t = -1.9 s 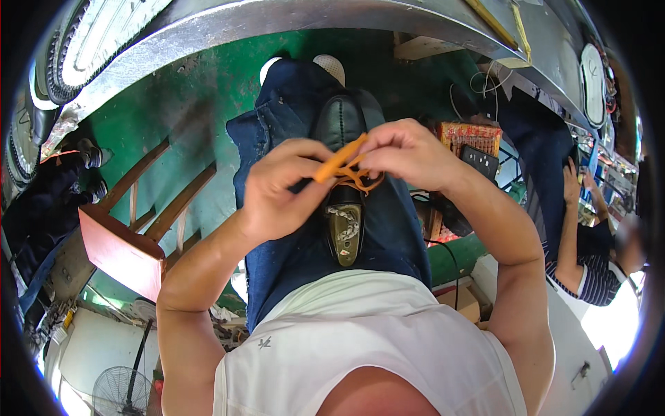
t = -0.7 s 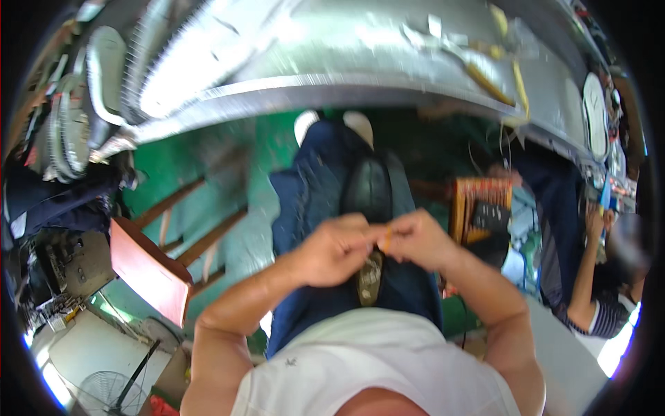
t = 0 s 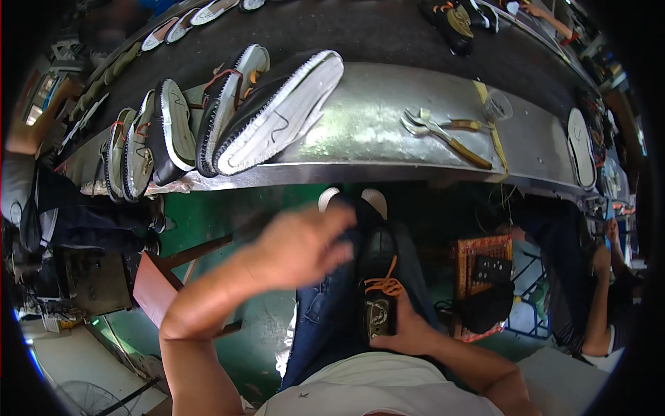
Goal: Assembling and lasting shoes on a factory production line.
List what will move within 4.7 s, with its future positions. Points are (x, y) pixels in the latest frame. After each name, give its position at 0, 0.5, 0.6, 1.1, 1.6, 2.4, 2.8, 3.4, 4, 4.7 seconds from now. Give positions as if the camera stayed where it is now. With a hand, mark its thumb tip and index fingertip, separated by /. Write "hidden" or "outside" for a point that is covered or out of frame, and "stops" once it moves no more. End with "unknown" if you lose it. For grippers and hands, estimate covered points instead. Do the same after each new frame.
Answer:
black shoe with orange laces: (380, 286) (434, 213) (441, 100) (439, 24) hidden hidden hidden hidden hidden hidden
black shoe with orange laces and white insole: (279, 112) (277, 110) (278, 106) (344, 272) (369, 300) (373, 292) (376, 288) stops
lasting pliers with yellow handles: (445, 135) (445, 135) (445, 135) (437, 136) (399, 301) (411, 268) (406, 268) (396, 314) (396, 284) (398, 274)
left hand: (342, 253)/(347, 220) (330, 61)/(303, 42) (315, 59)/(291, 32) (339, 261)/(325, 215) (358, 264)/(360, 236) (370, 250)/(369, 228) (355, 290)/(350, 259) (366, 318)/(350, 280) (363, 289)/(355, 266) (367, 302)/(365, 275)
right hand: (375, 330)/(395, 282) (453, 253)/(443, 203) (480, 104)/(450, 88) (442, 153)/(457, 132) (403, 323)/(392, 317) (410, 292)/(416, 291) (393, 296)/(407, 274) (422, 319)/(414, 299) (417, 286)/(410, 265) (403, 286)/(411, 284)

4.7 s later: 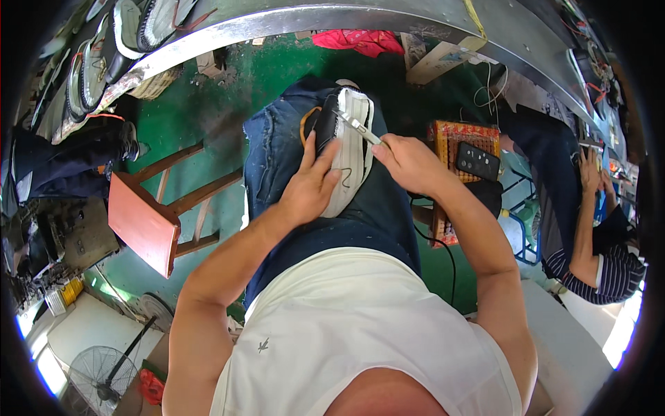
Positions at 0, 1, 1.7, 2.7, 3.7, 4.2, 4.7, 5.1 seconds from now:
black shoe with orange laces and white insole: (344, 149) (349, 157) (349, 153) (345, 156) (343, 156) (347, 153) (291, 62) outside
lasting pliers with yellow handles: (364, 131) (383, 181) (373, 163) (358, 124) (347, 203) (386, 203) (400, 170) (383, 166)
black shoe with brown laces: (166, 19) (166, 19) (166, 19) (166, 19) (166, 19) (166, 19) (166, 19) outside
left hand: (332, 174)/(330, 142) (330, 180)/(329, 161) (342, 155)/(328, 125) (342, 159)/(320, 123) (342, 154)/(334, 130) (341, 192)/(319, 155) (253, 101)/(243, 40) outside
right hand: (372, 151)/(383, 154) (395, 205)/(391, 183) (389, 182)/(389, 162) (366, 145)/(378, 156) (367, 222)/(369, 210) (390, 227)/(400, 230) (404, 178)/(392, 187) (387, 174)/(378, 186)

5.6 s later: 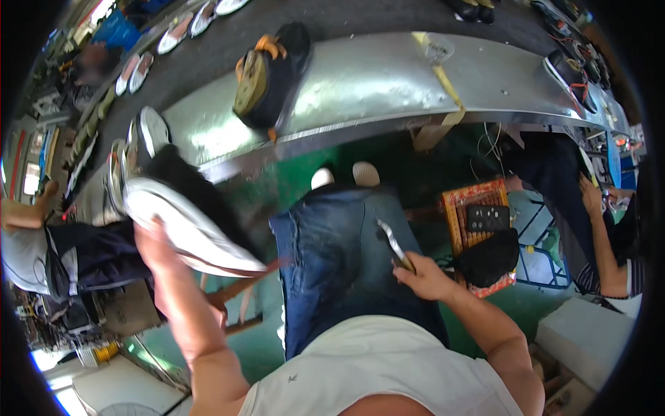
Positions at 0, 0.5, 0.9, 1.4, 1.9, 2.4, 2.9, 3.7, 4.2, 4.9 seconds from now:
lasting pliers with yellow handles: (396, 248) (369, 262) (365, 243) (372, 235) (379, 236) (389, 238) (391, 233) (376, 261) (378, 240) (380, 229)
black shoe with brown laces: (195, 216) (344, 263) (346, 259) (345, 259) (350, 254) (363, 251) (366, 250) stops
left hand: (163, 206)/(164, 179) (329, 243)/(321, 211) (328, 230)/(326, 210) (328, 224)/(327, 206) (328, 266)/(324, 238) (322, 265)/(305, 242) (297, 294)/(285, 278) (332, 247)/(345, 237) (341, 248)/(337, 231) (355, 265)/(344, 239)
right hand: (396, 270)/(398, 268) (377, 288)/(372, 279) (371, 267)/(369, 266) (381, 259)/(385, 250) (373, 263)/(378, 246) (387, 265)/(390, 245) (386, 264)/(392, 244) (398, 274)/(401, 265) (396, 252)/(392, 240) (384, 245)/(392, 240)

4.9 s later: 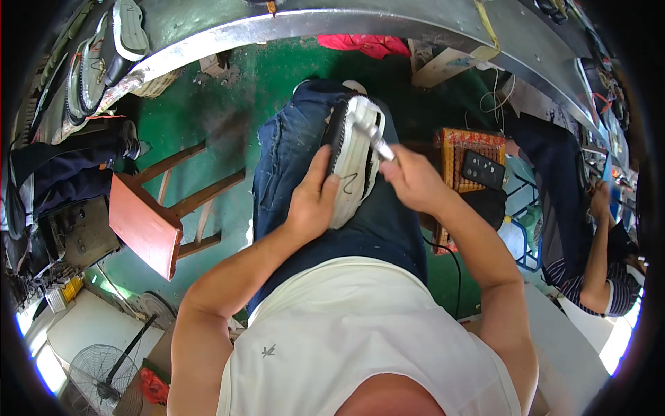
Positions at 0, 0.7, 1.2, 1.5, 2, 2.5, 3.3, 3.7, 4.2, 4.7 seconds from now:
lasting pliers with yellow handles: (376, 140) (419, 180) (386, 179) (385, 157) (373, 166) (396, 121) (374, 196) (371, 229) (388, 181) (528, 57)
black shoe with brown laces: (352, 159) (331, 146) (358, 168) (359, 168) (355, 161) (357, 166) (353, 163) (358, 169) (365, 160) (154, 11)
left hand: (339, 178)/(330, 146) (333, 152)/(304, 92) (341, 165)/(339, 160) (337, 136)/(342, 137) (356, 135)/(354, 128) (368, 142)/(356, 136) (366, 144)/(356, 131) (358, 180)/(336, 136) (351, 199)/(327, 151) (139, 51)/(131, 26)
right hand: (380, 160)/(386, 158) (412, 200)/(407, 195) (402, 206)/(398, 191) (404, 182)/(413, 180) (369, 187)/(368, 199) (407, 145)/(401, 156) (391, 210)/(390, 195) (396, 242)/(394, 233) (389, 215)/(395, 220) (516, 67)/(523, 66)

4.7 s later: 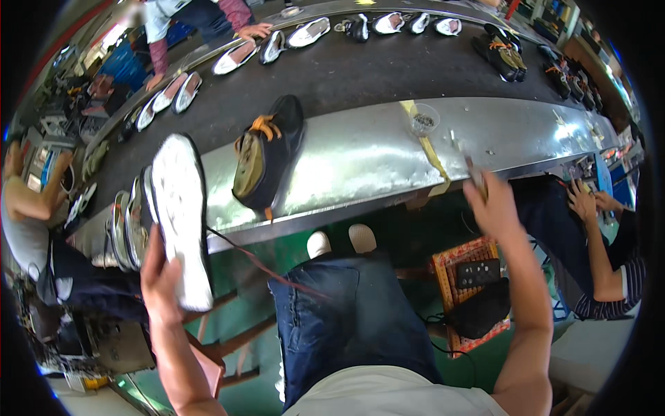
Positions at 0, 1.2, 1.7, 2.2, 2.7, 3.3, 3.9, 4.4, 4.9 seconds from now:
lasting pliers with yellow handles: (471, 168) (424, 85) (452, 84) (466, 77) (477, 100) (486, 106) (500, 127) (503, 131) (478, 108)
black shoe with brown laces: (179, 218) (197, 160) stops
pair of dark shoes with white edges: (355, 28) (357, 12) (352, 15) (78, 292) (175, 364) (177, 369) stops
grey shoe with red-orange laces: (120, 229) (120, 229) (120, 229) (120, 229) (120, 229) (120, 229) (129, 136) (162, 113) (140, 134)
left hand: (179, 257)/(164, 227) (382, 26)/(357, 24) (358, 8)/(353, 16) (77, 319)/(87, 311) (191, 370)/(190, 379) (126, 287)/(120, 292) (122, 131)/(125, 138) (156, 120)/(152, 129) (203, 189)/(170, 182)
right hand: (462, 187)/(470, 178) (438, 99)/(444, 86) (458, 95)/(464, 85) (465, 91)/(475, 85) (478, 111)/(490, 106) (485, 118)/(497, 112) (497, 138)/(508, 132) (501, 139)/(512, 131) (481, 122)/(491, 115)

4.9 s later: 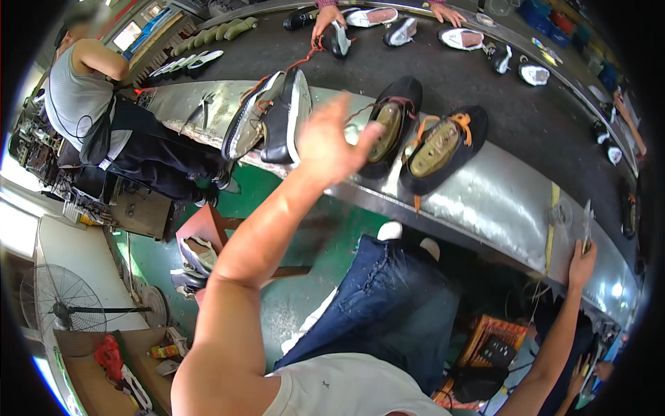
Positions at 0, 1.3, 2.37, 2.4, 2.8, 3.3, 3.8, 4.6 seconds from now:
lasting pliers with yellow handles: (587, 229) (420, 330) (412, 292) (415, 292) (412, 296) (430, 320) (434, 346) (426, 318)
black shoe with red-orange laces: (288, 116) (392, 325) (382, 310) (380, 309) (378, 309) (402, 322) (412, 315) (412, 307)
left hand: (371, 136)/(336, 105) (402, 291)/(411, 269) (382, 290)/(387, 271) (377, 290)/(383, 270) (360, 304)/(367, 286) (387, 319)/(398, 304) (392, 340)/(398, 297) (389, 301)/(391, 286)
right hand: (582, 242)/(591, 242) (412, 354)/(404, 343) (407, 317)/(415, 314) (403, 317)/(416, 311) (397, 322)/(405, 313) (412, 337)/(423, 325) (433, 366)/(439, 349) (434, 338)/(440, 324)

